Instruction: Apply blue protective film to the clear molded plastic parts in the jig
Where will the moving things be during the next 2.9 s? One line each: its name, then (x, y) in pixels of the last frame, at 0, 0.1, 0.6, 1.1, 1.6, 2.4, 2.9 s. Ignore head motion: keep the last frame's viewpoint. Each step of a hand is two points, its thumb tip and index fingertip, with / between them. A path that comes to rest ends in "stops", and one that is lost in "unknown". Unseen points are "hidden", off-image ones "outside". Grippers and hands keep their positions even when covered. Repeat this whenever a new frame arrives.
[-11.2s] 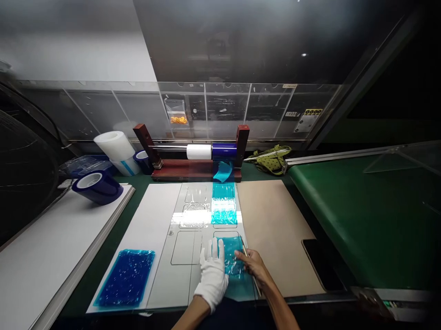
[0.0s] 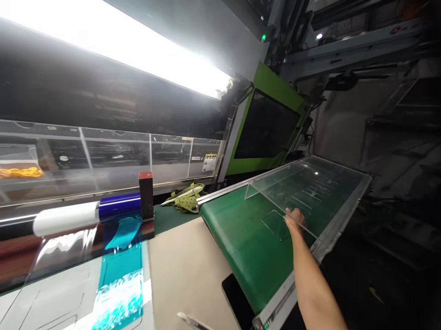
clear molded twin-panel part: (289, 223) (289, 223) (198, 232) hidden hidden hidden hidden
right hand: (287, 209)/(291, 212) (287, 209)/(290, 211) (203, 232)/(197, 233) unknown

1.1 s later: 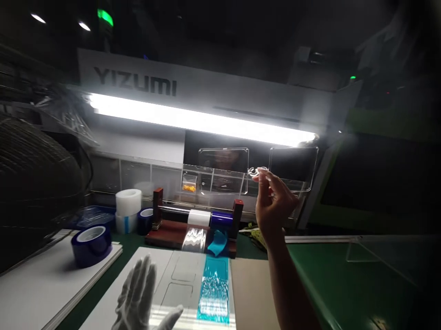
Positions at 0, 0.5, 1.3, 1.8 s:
clear molded twin-panel part: (256, 171) (242, 172) (199, 293) (204, 297)
right hand: (261, 179)/(258, 174) (247, 179)/(245, 171) (214, 305)/(204, 293) (214, 308)/(206, 297)

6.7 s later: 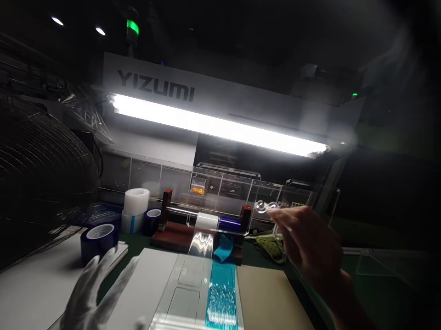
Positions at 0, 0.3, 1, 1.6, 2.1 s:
clear molded twin-panel part: (264, 206) (231, 271) (224, 285) outside outside
right hand: (272, 222)/(270, 219) (239, 282)/(230, 286) outside/(253, 244) outside/(227, 278) outside/(236, 316)

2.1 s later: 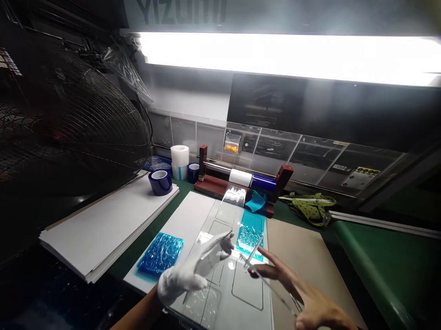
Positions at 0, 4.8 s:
right hand: outside/(263, 250) (405, 171)/(405, 166)

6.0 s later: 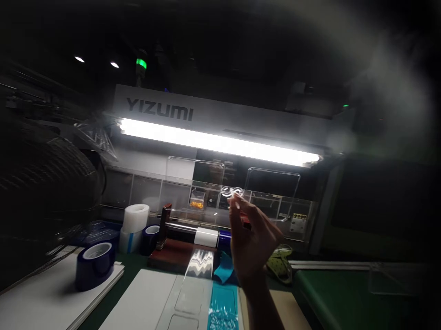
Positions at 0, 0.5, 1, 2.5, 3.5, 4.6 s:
clear molded twin-panel part: (232, 192) (239, 197) (235, 288) (224, 303) (201, 278) outside
right hand: (235, 207)/(234, 200) (236, 214)/(232, 208) (240, 300)/(238, 292) (235, 318)/(235, 307) (271, 329)/(295, 271) outside

